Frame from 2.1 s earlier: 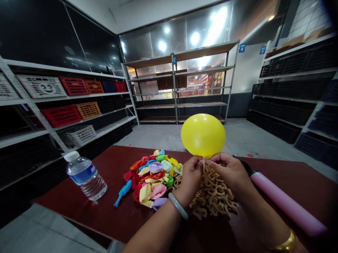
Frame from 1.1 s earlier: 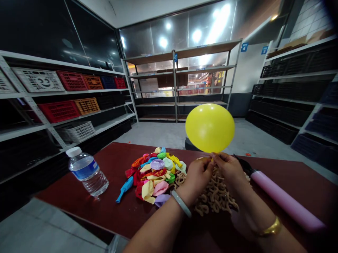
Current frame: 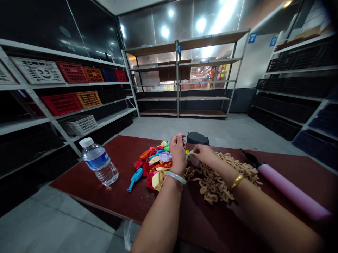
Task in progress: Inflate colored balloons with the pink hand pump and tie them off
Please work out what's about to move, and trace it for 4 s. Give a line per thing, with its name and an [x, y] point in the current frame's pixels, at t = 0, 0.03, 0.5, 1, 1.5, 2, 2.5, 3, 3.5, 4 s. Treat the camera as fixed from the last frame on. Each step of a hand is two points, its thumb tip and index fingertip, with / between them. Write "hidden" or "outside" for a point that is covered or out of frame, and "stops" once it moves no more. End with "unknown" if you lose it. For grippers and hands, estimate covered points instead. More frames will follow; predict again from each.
pale green balloon: [190, 153] [190, 153] [212, 142] [198, 143] [183, 141] [187, 141] [196, 141] [196, 142] [165, 129] [194, 130]
pink hand pump: [287, 188] [287, 188] [287, 188] [282, 184] [232, 161] [235, 162] [236, 162] [234, 162] stops
left hand: [180, 133]/[184, 138] [179, 134]/[185, 139] [212, 144]/[223, 149] [198, 141]/[201, 140] [184, 138]/[185, 136] [188, 138]/[190, 137] [198, 140]/[199, 141] [197, 139]/[202, 142] [176, 130]/[177, 134] [202, 140]/[203, 141]
right hand: [190, 152]/[191, 151] [191, 151]/[193, 151] [212, 147]/[209, 149] [273, 180]/[277, 172] [221, 161]/[223, 148] [227, 164]/[227, 151] [228, 164]/[228, 151] [227, 165]/[226, 150] [229, 166]/[226, 152] [225, 166]/[223, 152]

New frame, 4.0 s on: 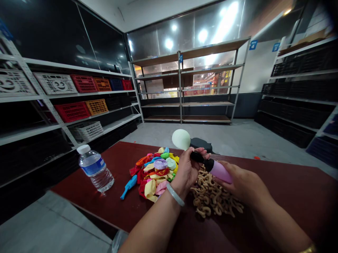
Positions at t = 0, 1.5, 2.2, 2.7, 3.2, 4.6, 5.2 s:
pale green balloon: [181, 139] [149, 149] [171, 156] [146, 148] [172, 155] [141, 146] [154, 146]
pink hand pump: [226, 174] [223, 172] [229, 176] [225, 165] [228, 175] [224, 172] [223, 175]
left hand: [194, 148]/[195, 150] [167, 141]/[173, 153] [191, 150]/[197, 161] [165, 140]/[169, 150] [190, 150]/[197, 161] [162, 139]/[166, 151] [176, 142]/[181, 155]
right hand: [219, 176]/[218, 161] [222, 176]/[220, 162] [217, 175]/[219, 166] [221, 167]/[219, 156] [212, 174]/[212, 163] [217, 172]/[218, 161] [209, 174]/[209, 162]

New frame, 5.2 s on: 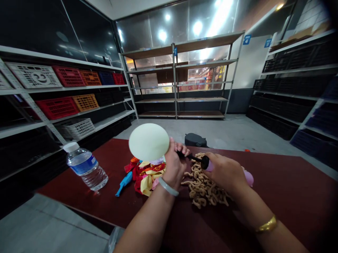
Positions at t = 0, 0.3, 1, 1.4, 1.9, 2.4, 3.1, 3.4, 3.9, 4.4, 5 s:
pale green balloon: [149, 142] [137, 145] [132, 144] [158, 145] [134, 142] [163, 148] [158, 144] [161, 142] [143, 146] [153, 144] [146, 145]
pink hand pump: [218, 167] [221, 164] [217, 163] [222, 170] [220, 160] [222, 169] [222, 166] [221, 168] [223, 164] [219, 168] [222, 165]
left hand: [172, 137]/[176, 150] [160, 136]/[164, 147] [158, 135]/[163, 147] [182, 142]/[187, 156] [158, 134]/[165, 147] [187, 145]/[193, 157] [181, 141]/[185, 153] [185, 143]/[190, 155] [167, 138]/[172, 150] [179, 141]/[184, 154] [174, 140]/[179, 151]
right hand: [204, 167]/[204, 156] [213, 165]/[214, 155] [210, 165]/[211, 154] [207, 169]/[208, 158] [215, 163]/[214, 153] [206, 166]/[208, 159] [209, 166]/[213, 156] [206, 167]/[208, 156] [212, 166]/[215, 156] [204, 167]/[208, 159] [210, 166]/[214, 157]

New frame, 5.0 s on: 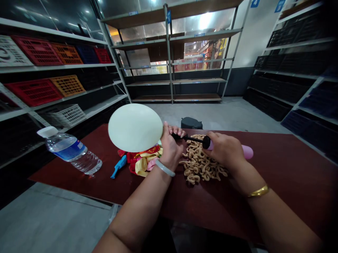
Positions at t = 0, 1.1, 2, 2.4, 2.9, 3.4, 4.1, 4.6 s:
pale green balloon: [135, 127] [146, 128] [140, 127] [150, 125] [148, 119] [192, 123] [219, 110] [222, 108]
pink hand pump: [217, 145] [217, 147] [218, 145] [216, 150] [265, 154] [281, 173] stops
left hand: [166, 121]/[172, 132] [174, 124]/[180, 137] [170, 122]/[175, 134] [179, 125]/[182, 136] [171, 121]/[175, 128] [210, 142]/[209, 142] [211, 136]/[212, 145] [214, 143]/[213, 145]
right hand: [205, 147]/[208, 137] [203, 148]/[206, 140] [204, 147]/[207, 138] [197, 152]/[194, 139] [240, 141]/[246, 137] [193, 149]/[191, 135] [214, 132]/[214, 139] [217, 130]/[215, 132]

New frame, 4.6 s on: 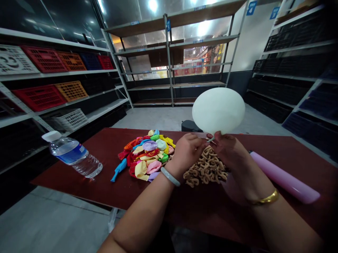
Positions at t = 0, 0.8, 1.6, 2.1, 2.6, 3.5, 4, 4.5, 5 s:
pale green balloon: [218, 111] [188, 112] [188, 112] [203, 118] [210, 119] [226, 116] [209, 118] [208, 118] [202, 119]
short tan tie cord: hidden hidden [207, 137] [198, 142] [200, 140] [201, 139] [199, 138] [197, 137] [201, 140]
left hand: [211, 146]/[210, 148] [179, 127]/[180, 131] [188, 130]/[189, 133] [199, 137]/[201, 142] unknown
right hand: [214, 132]/[212, 134] [198, 161]/[200, 158] [213, 135]/[207, 139] [200, 146]/[196, 146] [204, 142]/[208, 141] [204, 138]/[198, 137] [202, 140]/[200, 139] [199, 144]/[197, 142] [205, 140]/[204, 138]

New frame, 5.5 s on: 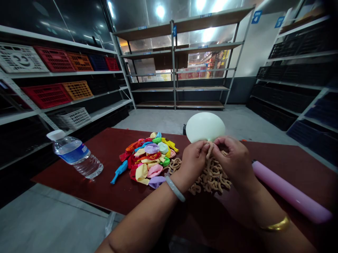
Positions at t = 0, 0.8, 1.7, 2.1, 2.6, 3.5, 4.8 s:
pale green balloon: [205, 129] [207, 125] [208, 124] [208, 124] [209, 129] [192, 122] hidden
uninflated yellow balloon: [171, 145] [171, 145] [171, 145] [171, 145] [171, 145] [171, 145] [186, 131]
short tan tie cord: [210, 148] [208, 147] [209, 147] [209, 148] [222, 147] hidden hidden
left hand: [210, 145]/[214, 150] [208, 147]/[212, 150] [207, 148]/[211, 150] [207, 148]/[210, 152] [219, 152]/[221, 157] [190, 138]/[190, 136] [181, 132]/[194, 145]
right hand: [213, 145]/[214, 146] [213, 147]/[212, 147] [215, 145]/[215, 147] [214, 146]/[215, 148] [228, 138]/[227, 141] [194, 128]/[198, 130] [188, 127]/[190, 129]

